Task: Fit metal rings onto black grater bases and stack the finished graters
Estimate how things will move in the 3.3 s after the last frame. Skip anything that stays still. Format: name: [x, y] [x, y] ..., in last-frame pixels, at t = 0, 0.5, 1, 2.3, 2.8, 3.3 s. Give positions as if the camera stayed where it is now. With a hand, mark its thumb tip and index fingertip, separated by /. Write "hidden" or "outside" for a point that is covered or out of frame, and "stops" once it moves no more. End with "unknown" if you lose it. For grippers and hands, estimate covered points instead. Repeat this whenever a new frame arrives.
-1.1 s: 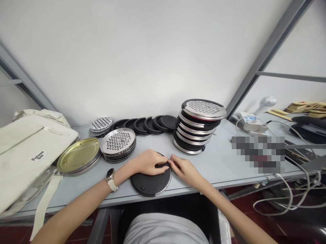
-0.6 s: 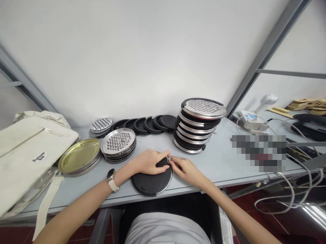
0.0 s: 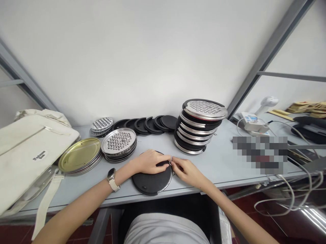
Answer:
right hand: [172, 164]/[175, 170] [171, 161]/[178, 169] [169, 159]/[175, 167] [176, 159]/[178, 164] unknown

